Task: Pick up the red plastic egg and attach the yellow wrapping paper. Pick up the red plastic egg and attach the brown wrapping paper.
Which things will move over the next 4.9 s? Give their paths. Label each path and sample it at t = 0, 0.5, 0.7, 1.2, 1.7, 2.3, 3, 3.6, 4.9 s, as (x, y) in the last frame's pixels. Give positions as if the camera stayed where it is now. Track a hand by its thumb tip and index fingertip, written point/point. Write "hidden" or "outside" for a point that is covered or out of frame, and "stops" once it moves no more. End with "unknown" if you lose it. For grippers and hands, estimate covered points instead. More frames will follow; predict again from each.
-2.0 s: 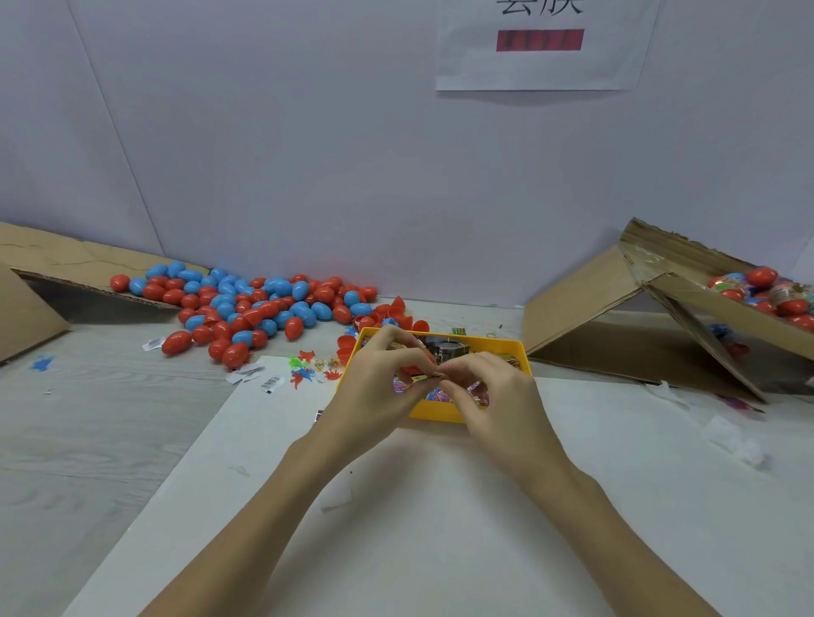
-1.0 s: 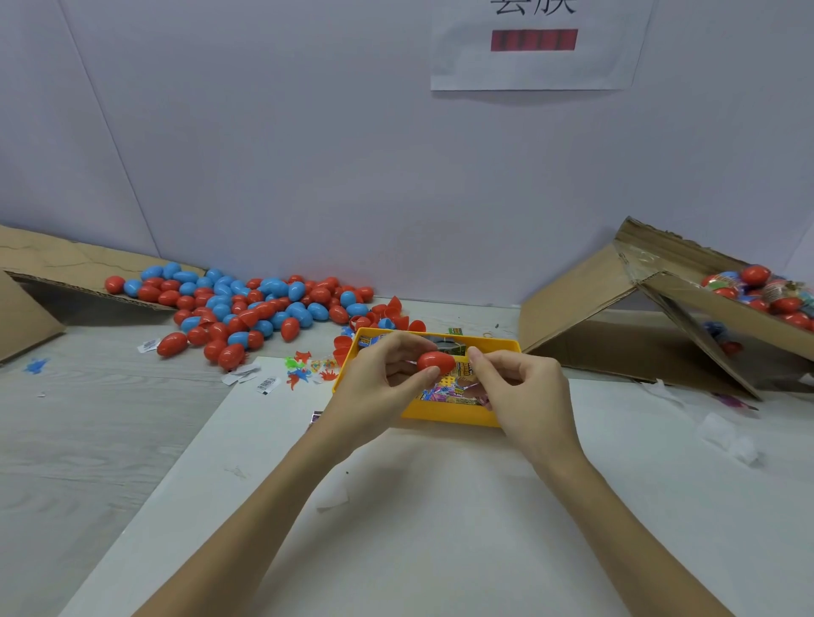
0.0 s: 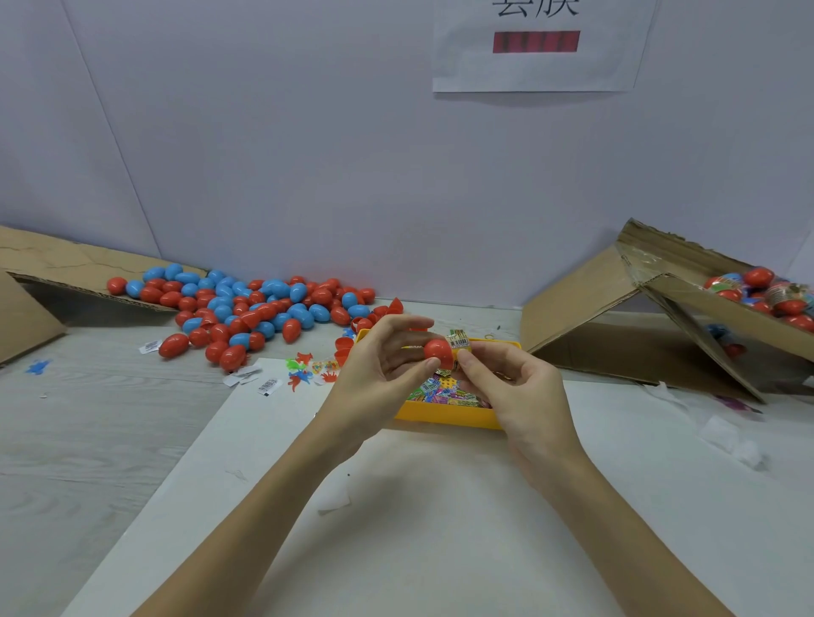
red plastic egg: (438, 351) (444, 346) (443, 347) (450, 354) (456, 363) (449, 367) (447, 371) (746, 255) hidden
yellow printed wrapper sleeve: (455, 351) (457, 351) (455, 357) (457, 363) (458, 368) (456, 370) (453, 373) (750, 260) hidden
red plastic egg: (233, 359) (233, 359) (233, 359) (233, 359) (233, 359) (233, 359) (233, 359) (233, 359) (426, 360)
left hand: (439, 361)/(432, 324) (449, 365)/(447, 328) (451, 366)/(447, 321) (448, 363)/(454, 324) (451, 362)/(459, 333) (444, 386)/(452, 356) (452, 392)/(456, 353) (400, 353)/(396, 349) (423, 352)/(435, 347)
right hand: (462, 352)/(464, 345) (463, 350)/(460, 345) (464, 347)/(446, 344) (459, 345)/(437, 348) (462, 339)/(434, 348) (436, 370)/(448, 357) (436, 367)/(441, 355) (531, 317)/(517, 308) (430, 378)/(432, 335)

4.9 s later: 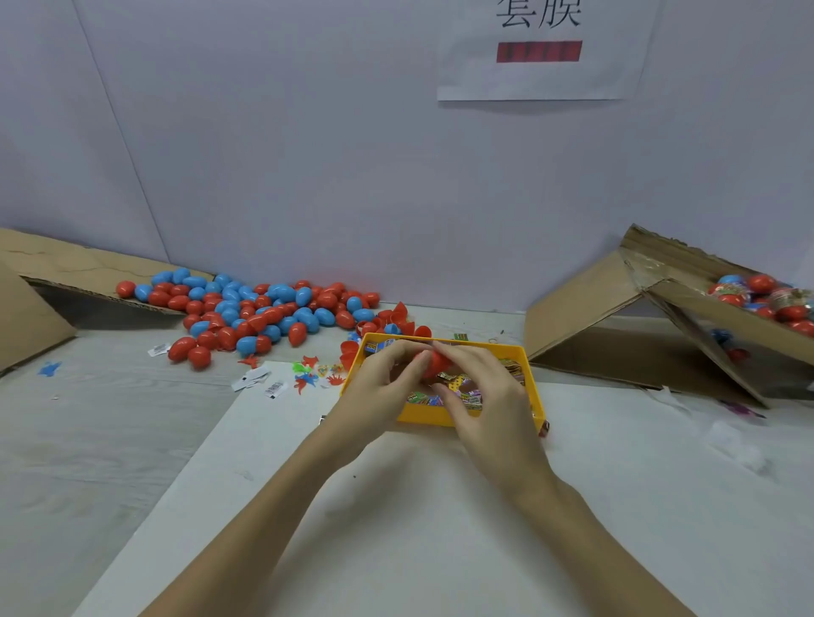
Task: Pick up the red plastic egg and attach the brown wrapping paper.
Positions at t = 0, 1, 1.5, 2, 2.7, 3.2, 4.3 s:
left hand: (428, 356)/(440, 351) (452, 378)/(453, 348) (433, 367)/(438, 332) (433, 364)/(428, 343) (437, 367)/(431, 351) (432, 370)/(438, 359) (448, 364)/(448, 348)
right hand: (436, 382)/(437, 340) (457, 365)/(452, 375) (476, 368)/(462, 365) (467, 383)/(457, 394) (462, 378)/(452, 406) (478, 376)/(473, 359) (475, 362)/(469, 373)

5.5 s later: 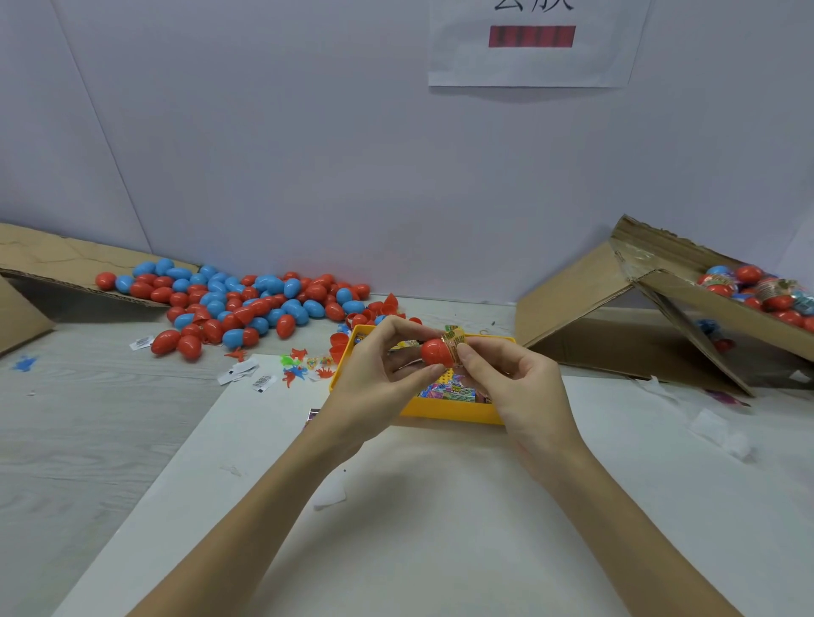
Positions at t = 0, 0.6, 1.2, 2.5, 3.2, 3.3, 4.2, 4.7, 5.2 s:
red plastic egg: (436, 352) (438, 351) (440, 344) (447, 344) (443, 352) (443, 352) (446, 361) (447, 358) (453, 365)
brown printed wrapper sleeve: (453, 345) (454, 344) (453, 348) (455, 358) (449, 362) (450, 362) (447, 361) (447, 362) (457, 374)
left hand: (443, 371)/(433, 338) (446, 363)/(436, 334) (447, 363)/(442, 321) (442, 357)/(450, 318) (441, 352)/(447, 334) (440, 351)/(448, 335) (439, 345)/(449, 337) (440, 343)/(447, 333) (450, 360)/(459, 345)
right hand: (463, 347)/(460, 338) (467, 344)/(465, 334) (458, 348)/(449, 341) (454, 337)/(422, 355) (448, 346)/(430, 351) (447, 345)/(431, 350) (455, 347)/(430, 352) (456, 348)/(439, 348) (456, 349)/(442, 346)

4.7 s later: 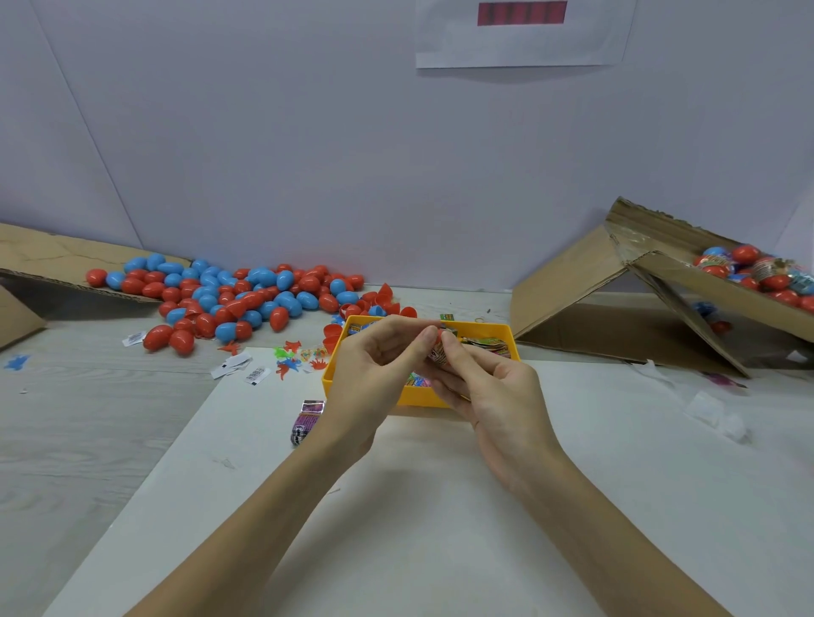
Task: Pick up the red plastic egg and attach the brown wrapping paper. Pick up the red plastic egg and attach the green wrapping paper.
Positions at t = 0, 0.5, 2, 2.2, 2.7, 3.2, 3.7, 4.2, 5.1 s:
red plastic egg: (438, 346) (444, 353) (433, 343) (434, 344) (433, 331) (430, 341) (462, 318) (698, 247) (698, 247)
brown printed wrapper sleeve: (438, 350) (448, 362) (429, 343) (430, 344) (426, 333) (430, 348) (461, 317) (702, 248) (702, 248)
left hand: (431, 331)/(438, 321) (441, 347)/(451, 332) (438, 358)/(435, 325) (438, 357)/(437, 324) (432, 341)/(435, 321) (419, 333)/(430, 324) (396, 316)/(415, 315) (374, 326)/(387, 333) (285, 322)/(290, 334)
right hand: (447, 335)/(430, 336) (448, 336)/(433, 334) (444, 335)/(419, 344) (443, 339)/(426, 347) (445, 332)/(414, 337) (440, 340)/(421, 336) (471, 316)/(458, 323) (522, 307)/(502, 304) (472, 342)/(460, 348)

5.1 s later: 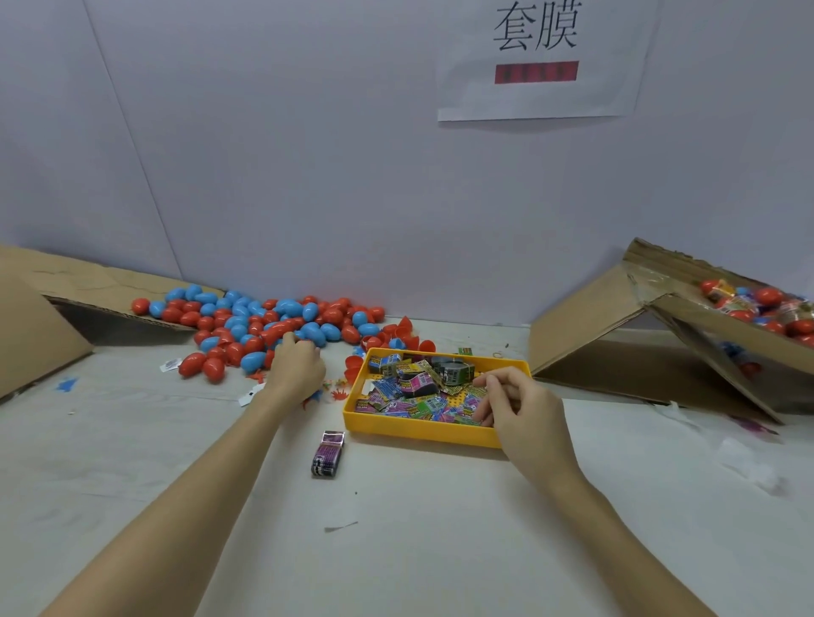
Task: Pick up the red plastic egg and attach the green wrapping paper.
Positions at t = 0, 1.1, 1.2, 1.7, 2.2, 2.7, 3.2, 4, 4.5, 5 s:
red plastic egg: hidden (445, 391) (449, 384) (450, 386) (414, 365) (406, 366) (407, 368) (419, 375) stops
green printed wrapper sleeve: hidden hidden hidden hidden hidden hidden (468, 396) (469, 391) (456, 379) (463, 390)
left hand: (309, 353)/(313, 364) (454, 403)/(455, 365) (449, 397)/(444, 357) (447, 381)/(449, 364) (413, 360)/(414, 350) (402, 357)/(402, 348) (405, 358)/(406, 351) (417, 364)/(416, 354) (424, 367)/(443, 363) (444, 388)/(450, 374)
right hand: (489, 379)/(477, 385) (463, 386)/(456, 349) (459, 388)/(464, 339) (472, 374)/(463, 376) (466, 386)/(457, 383) (477, 389)/(465, 400) (466, 396)/(458, 427) (477, 395)/(476, 391) (466, 378)/(465, 374) (480, 364)/(454, 396)

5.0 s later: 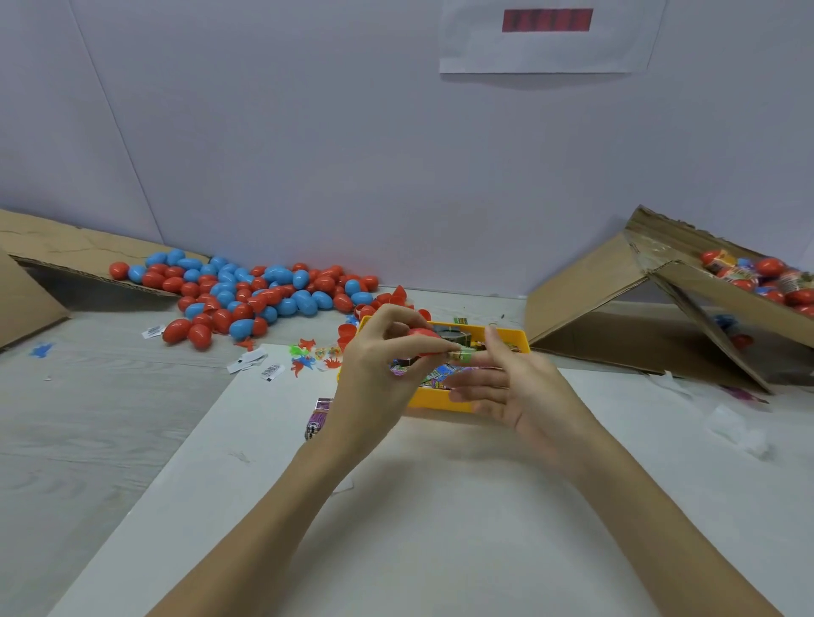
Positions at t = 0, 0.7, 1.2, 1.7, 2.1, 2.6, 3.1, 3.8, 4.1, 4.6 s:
red plastic egg: (424, 340) (445, 346) (446, 345) (448, 348) (446, 341) (446, 342) (446, 342) (448, 341) (450, 336) (454, 348)
green printed wrapper sleeve: (463, 356) (472, 355) (475, 352) (467, 349) (465, 338) (465, 340) (463, 340) (462, 347) (459, 350) (458, 359)
left hand: (443, 353)/(450, 339) (454, 362)/(445, 327) (450, 361)/(449, 325) (452, 356)/(456, 327) (449, 354)/(443, 316) (451, 354)/(445, 318) (450, 352)/(446, 320) (455, 358)/(455, 312) (455, 351)/(452, 306) (447, 348)/(458, 321)
right hand: (481, 329)/(453, 363) (477, 339)/(474, 346) (485, 332)/(472, 344) (472, 345)/(467, 338) (471, 342)/(472, 330) (472, 339)/(474, 327) (472, 339)/(473, 326) (469, 339)/(452, 335) (463, 330)/(444, 331) (460, 333)/(431, 347)

